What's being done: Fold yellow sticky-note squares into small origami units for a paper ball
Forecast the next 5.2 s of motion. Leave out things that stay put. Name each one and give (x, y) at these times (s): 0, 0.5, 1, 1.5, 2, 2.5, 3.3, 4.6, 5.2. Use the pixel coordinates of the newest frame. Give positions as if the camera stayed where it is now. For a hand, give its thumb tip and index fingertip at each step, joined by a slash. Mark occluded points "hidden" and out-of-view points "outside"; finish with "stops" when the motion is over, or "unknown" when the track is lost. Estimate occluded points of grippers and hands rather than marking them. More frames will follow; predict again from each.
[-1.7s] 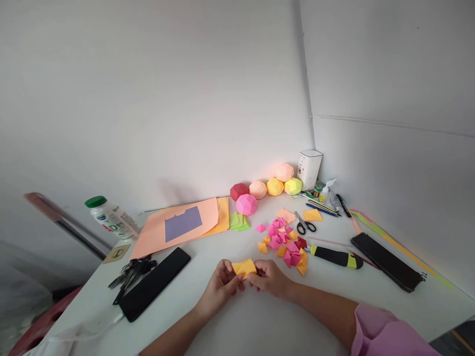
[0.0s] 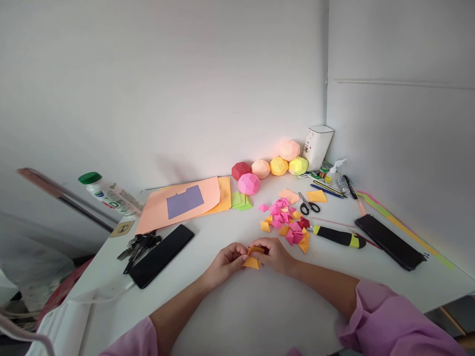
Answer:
left hand: (247, 255)/(245, 258) (245, 253)/(248, 249) (245, 258)/(252, 247) (246, 258)/(250, 247) (246, 256)/(252, 255) (247, 257)/(254, 251) (247, 258)/(256, 251) (246, 255)/(248, 249) (245, 254)/(246, 249)
right hand: (251, 253)/(249, 254) (251, 255)/(258, 259) (251, 257)/(253, 259) (251, 254)/(252, 257) (252, 252)/(253, 248) (251, 253)/(250, 250) (251, 252)/(250, 251) (252, 252)/(247, 249) (252, 251)/(249, 256)

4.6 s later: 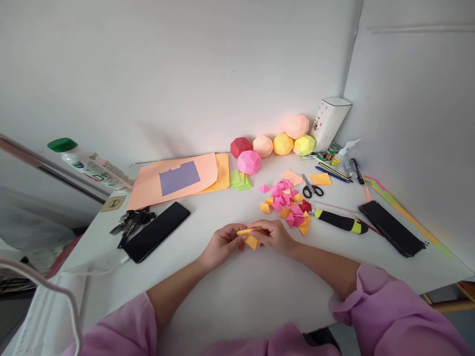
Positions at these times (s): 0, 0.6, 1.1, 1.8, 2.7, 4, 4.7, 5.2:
left hand: (246, 235)/(248, 229) (244, 234)/(245, 229) (245, 235)/(246, 233) (239, 229)/(241, 242) (247, 235)/(245, 241) (246, 234)/(244, 238) (246, 233)/(243, 238) (243, 231)/(238, 238)
right hand: (252, 233)/(247, 229) (252, 232)/(248, 236) (251, 233)/(250, 240) (252, 231)/(253, 238) (250, 234)/(247, 240) (250, 236)/(252, 243) (251, 234)/(250, 238) (256, 234)/(258, 234)

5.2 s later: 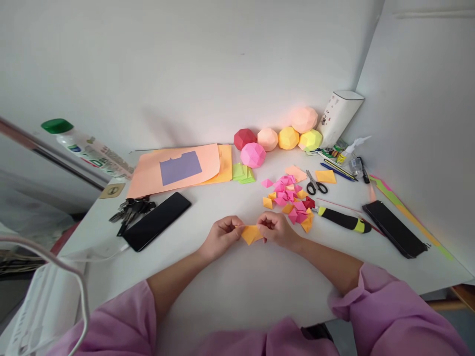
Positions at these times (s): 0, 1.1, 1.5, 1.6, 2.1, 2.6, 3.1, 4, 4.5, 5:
left hand: (245, 225)/(240, 232) (244, 222)/(242, 215) (243, 223)/(240, 217) (243, 224)/(237, 219) (246, 231)/(251, 216) (247, 231)/(250, 216) (247, 234)/(250, 217) (247, 230)/(255, 225) (247, 230)/(252, 231) (247, 231)/(252, 233)
right hand: (258, 228)/(260, 229) (256, 222)/(249, 218) (253, 226)/(251, 220) (253, 227)/(250, 219) (252, 229)/(251, 225) (253, 227)/(258, 234) (254, 227)/(258, 232) (254, 228)/(256, 229) stops

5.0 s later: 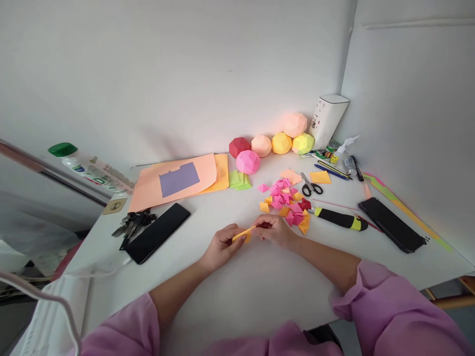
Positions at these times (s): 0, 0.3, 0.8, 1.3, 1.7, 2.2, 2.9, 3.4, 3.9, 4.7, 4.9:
left hand: (245, 236)/(250, 238) (245, 236)/(247, 242) (244, 234)/(247, 238) (245, 234)/(246, 236) (245, 233)/(246, 238) (243, 233)/(248, 237) (242, 232)/(245, 238) (242, 231)/(243, 235) (235, 226)/(235, 229) (239, 230)/(236, 236) (239, 228)/(237, 234)
right hand: (250, 231)/(252, 231) (251, 232)/(253, 231) (255, 223)/(254, 229) (251, 232)/(249, 234) (251, 233)/(247, 236) (250, 233)/(247, 234) (250, 232)/(246, 233) (250, 233)/(246, 234) (250, 232)/(247, 233) (257, 228)/(258, 230) (254, 227)/(255, 228)

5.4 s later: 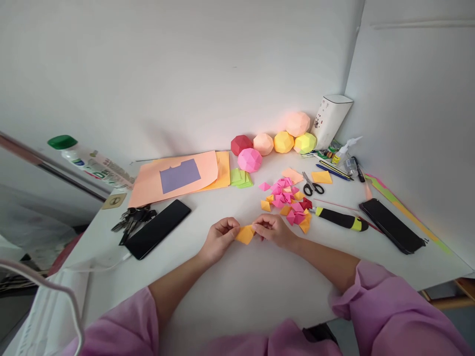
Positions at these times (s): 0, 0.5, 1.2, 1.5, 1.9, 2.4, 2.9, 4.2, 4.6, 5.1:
yellow sticky-note square: (246, 234) (244, 231) (250, 230) (249, 230) (246, 230) (247, 229) (245, 223) (247, 234) stops
left hand: (241, 226)/(237, 231) (236, 220)/(242, 228) (240, 227)/(240, 225) (240, 228)/(243, 224) (243, 229)/(245, 219) (246, 233)/(244, 217) (239, 223)/(242, 228) (246, 234)/(248, 223) stops
right hand: (253, 227)/(254, 231) (253, 226)/(256, 230) (255, 228)/(264, 231) (255, 228)/(264, 231) (253, 233)/(260, 235) (255, 224)/(258, 228) (253, 228)/(254, 229) (252, 231)/(249, 227) stops

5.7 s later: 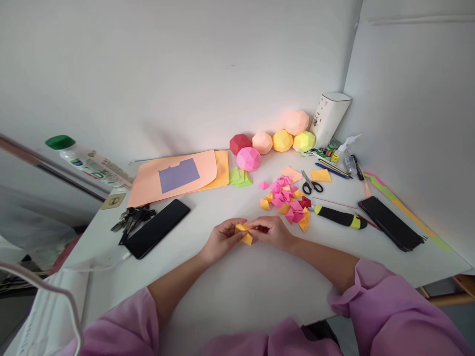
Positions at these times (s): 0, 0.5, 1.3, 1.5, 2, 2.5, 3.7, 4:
left hand: (246, 233)/(247, 222) (245, 233)/(247, 224) (245, 231)/(248, 231) (244, 230)/(247, 231) (244, 231)/(248, 230) (247, 231)/(245, 237) (243, 226)/(238, 215) (245, 230)/(245, 223)
right hand: (250, 231)/(246, 229) (250, 232)/(246, 231) (249, 232)/(247, 233) (249, 231)/(247, 230) (249, 230)/(250, 233) (250, 231)/(253, 236) (252, 226)/(250, 222) (252, 228)/(247, 223)

